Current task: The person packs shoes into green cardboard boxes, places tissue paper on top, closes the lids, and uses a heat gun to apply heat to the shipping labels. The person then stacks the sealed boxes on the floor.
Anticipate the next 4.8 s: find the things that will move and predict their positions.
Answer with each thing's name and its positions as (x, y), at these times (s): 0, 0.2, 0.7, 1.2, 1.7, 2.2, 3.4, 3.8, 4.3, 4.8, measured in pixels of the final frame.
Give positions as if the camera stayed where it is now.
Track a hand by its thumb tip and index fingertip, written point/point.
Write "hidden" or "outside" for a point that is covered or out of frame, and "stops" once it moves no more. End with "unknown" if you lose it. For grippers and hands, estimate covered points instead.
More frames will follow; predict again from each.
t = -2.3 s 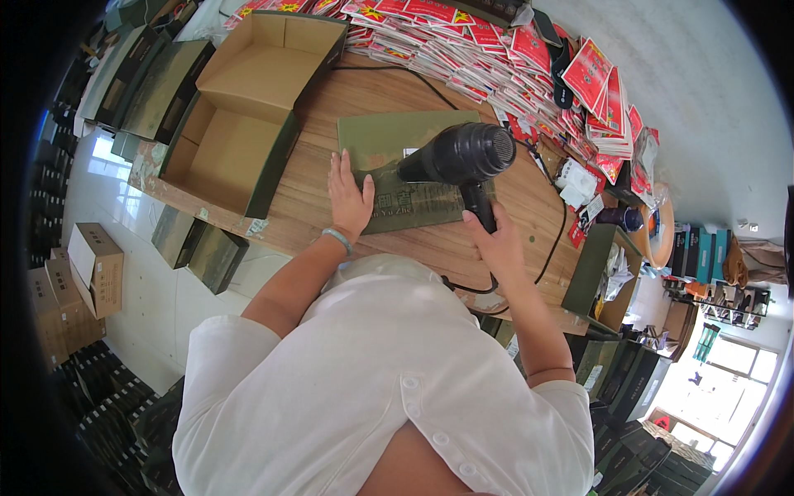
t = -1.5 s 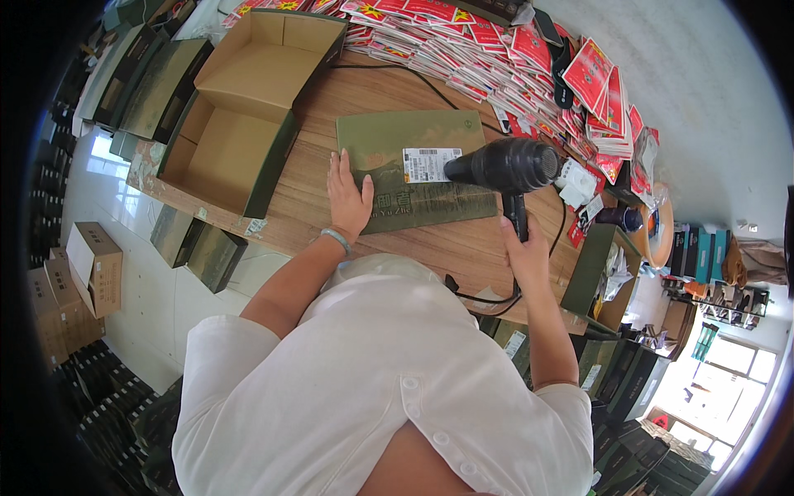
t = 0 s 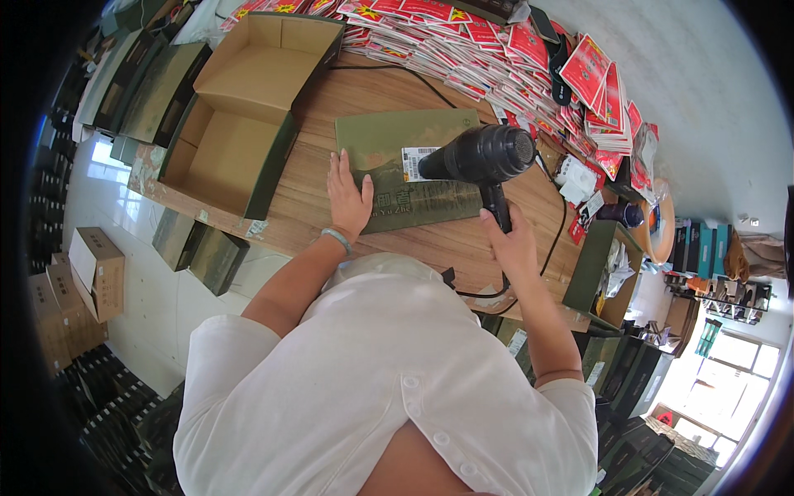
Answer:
black hair dryer: (481, 159) (476, 155) (490, 157) (479, 149) (496, 158) (504, 157) (487, 179) (488, 150) (489, 160) (554, 195)
green shoe box: (412, 170) (412, 170) (412, 170) (412, 170) (412, 170) (412, 170) (412, 170) (412, 170) (412, 170) (429, 165)
right hand: (483, 213)/(494, 206) (478, 211)/(489, 204) (487, 213)/(501, 206) (473, 203)/(488, 200) (494, 213)/(505, 208) (499, 209)/(513, 206) (486, 234)/(500, 225) (485, 203)/(497, 198) (485, 213)/(496, 205) (550, 213)/(539, 226)

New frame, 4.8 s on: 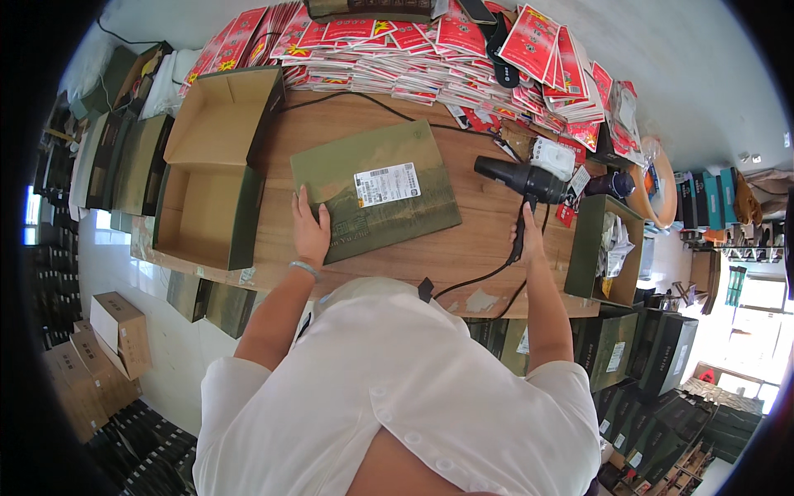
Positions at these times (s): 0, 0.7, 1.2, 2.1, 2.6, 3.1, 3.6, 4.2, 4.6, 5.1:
black hair dryer: (528, 184) (513, 189) stops
green shoe box: (376, 190) (377, 192) (378, 191) (379, 191) (379, 191) (379, 191) (379, 191) (379, 191) (370, 192) (344, 214)
white shipping label: (387, 185) (387, 185) (394, 190) (383, 188) (367, 217) (620, 266) (609, 232) hidden hidden hidden
left hand: (323, 206)/(302, 186) (323, 196)/(308, 173) (326, 196)/(311, 173) (347, 209)/(351, 187) (358, 222)/(357, 201) (326, 204)/(331, 188) (345, 270)/(338, 247) (326, 270)/(305, 249) (312, 287)/(306, 277) (310, 283)/(312, 293)
right hand: (526, 204)/(518, 220) (426, 179)/(427, 165) (430, 182)/(427, 162) (414, 196)/(423, 181) (394, 223)/(404, 209) (619, 263)/(634, 286) (599, 234)/(614, 235) (619, 244)/(628, 261) (427, 221)/(450, 202) (418, 207)/(424, 198)

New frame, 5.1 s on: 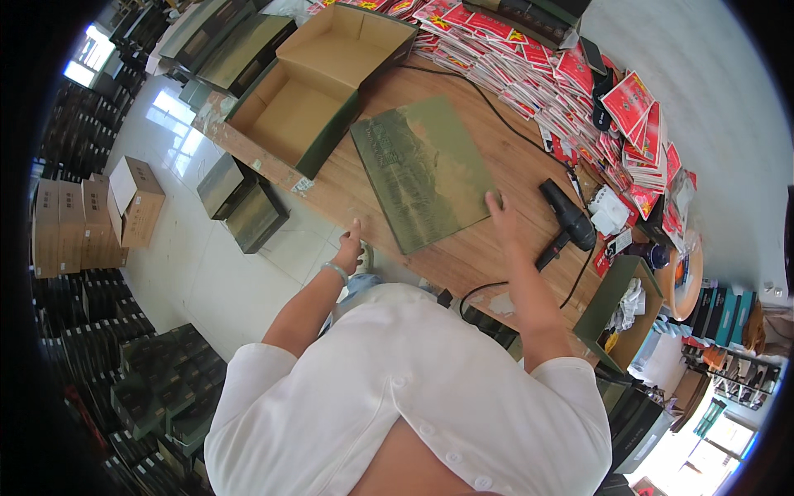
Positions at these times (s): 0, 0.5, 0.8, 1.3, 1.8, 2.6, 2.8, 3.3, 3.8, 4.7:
green shoe box: (422, 171) (409, 189) (414, 160) (413, 191) (411, 192) (290, 38) (254, 2) (187, 18) stops
left hand: (357, 220)/(350, 234) (336, 220)/(353, 228) (323, 155)/(348, 178) (330, 170)/(356, 203) (365, 181)/(369, 181) (208, 49)/(238, 35) (147, 70)/(165, 55) (203, 171)/(216, 170) (221, 160)/(234, 159) (255, 188)/(264, 188)
right hand: (489, 193)/(493, 191) (489, 230)/(486, 231) (492, 169)/(497, 159) (525, 200)/(481, 203) (462, 251)/(446, 245) (337, 97)/(362, 92) (247, 23)/(271, 23) (173, 20)/(185, 25) (218, 41)/(238, 30) (317, 167)/(336, 149)

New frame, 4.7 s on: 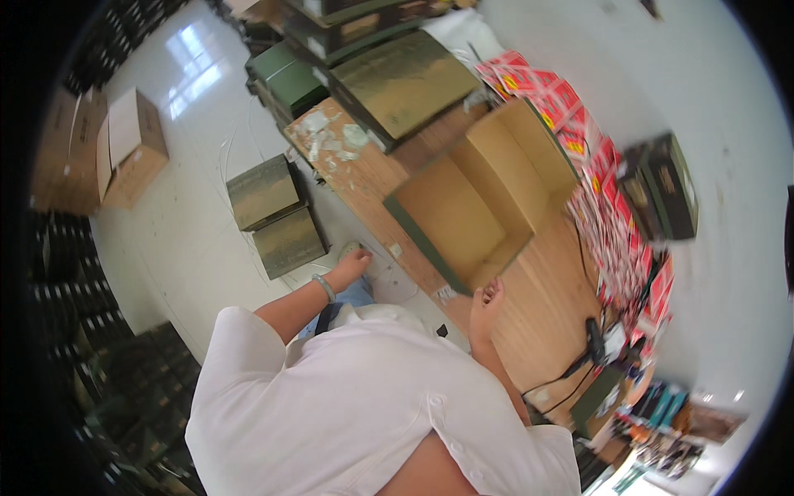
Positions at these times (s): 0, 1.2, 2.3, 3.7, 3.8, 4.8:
green shoe box: outside outside outside (412, 71) (412, 72) (430, 57)
left hand: (369, 259)/(371, 257) (289, 244)/(293, 243) (266, 4)/(274, 6) (348, 84)/(328, 79) (345, 91)/(326, 85) (273, 290)/(270, 288)
right hand: (478, 290)/(497, 278) (414, 132)/(418, 128) outside (448, 120)/(442, 124) (449, 128)/(444, 132) (424, 284)/(428, 270)

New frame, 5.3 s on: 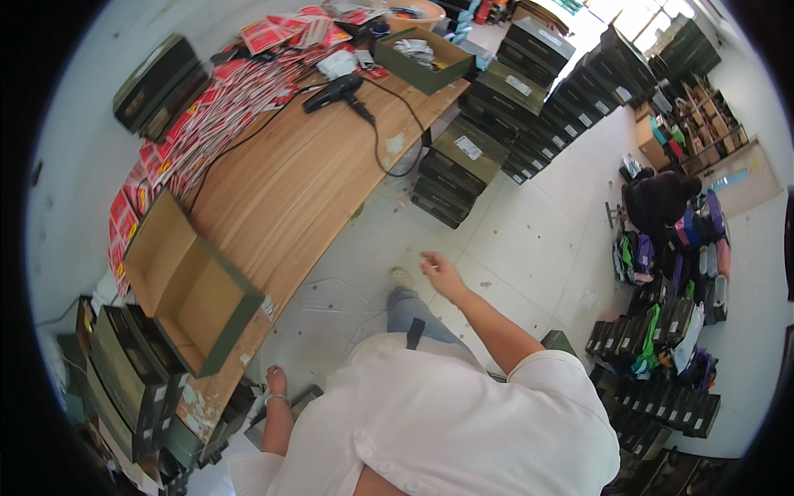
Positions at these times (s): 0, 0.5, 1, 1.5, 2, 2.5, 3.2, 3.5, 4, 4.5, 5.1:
green shoe box with shipping label: (469, 151) (469, 151) (474, 152) (494, 157) (458, 110) (278, 184) (263, 179) (262, 182) (282, 161) (280, 174) (285, 172)
left hand: (280, 365)/(278, 362) (374, 299)/(367, 302) (433, 155)/(421, 153) (471, 161)/(464, 154) (443, 137)/(429, 118) (266, 252)/(265, 256) (267, 236)/(264, 248) (265, 238)/(259, 252) (261, 202)/(261, 213) (303, 194)/(309, 210) (237, 234)/(250, 237)
right hand: (422, 262)/(422, 254) (498, 193)/(496, 206) (486, 185)/(484, 198) (515, 209)/(501, 215) (513, 168)/(493, 174) (343, 165)/(346, 174) (309, 157)/(313, 158) (310, 165)/(312, 160) (317, 125)/(325, 114) (301, 138)/(299, 124) (340, 137)/(340, 165)

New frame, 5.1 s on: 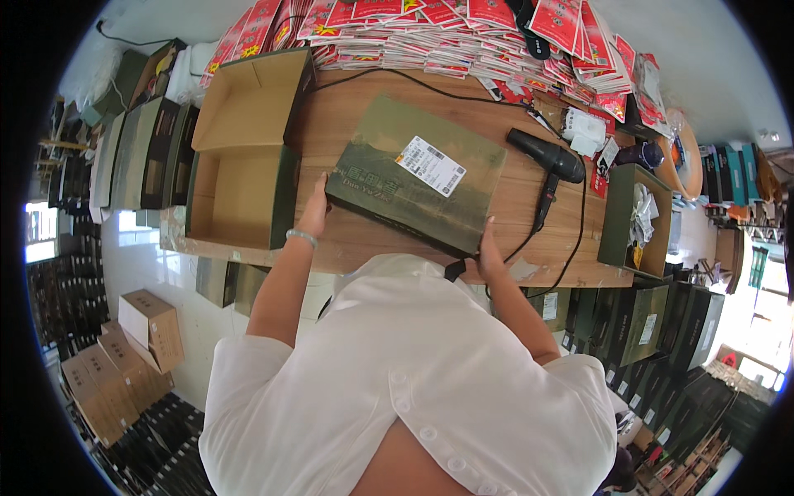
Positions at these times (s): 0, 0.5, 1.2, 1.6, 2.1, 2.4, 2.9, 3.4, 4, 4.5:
green shoe box with shipping label: (419, 176) (415, 187) (441, 191) (460, 205) (461, 192) stops
white patterned tissue paper: hidden (419, 212) (425, 190) (496, 148) (335, 91) (187, 73) (184, 31) outside (236, 114) (237, 171)
beige sneaker: hidden (390, 194) (404, 180) (376, 156) (329, 179) stops
left hand: (322, 174)/(335, 179) (334, 141)/(346, 128) (361, 202)/(357, 187) (376, 221)/(371, 213) (363, 237)/(368, 229) (255, 214)/(249, 204) (256, 209)/(256, 200) (267, 40)/(253, 22) (195, 218)/(199, 226) (196, 238)/(198, 243)
right hand: (494, 217)/(469, 222) (507, 173)/(505, 165) (472, 205)/(473, 198) (573, 94)/(580, 80) unknown

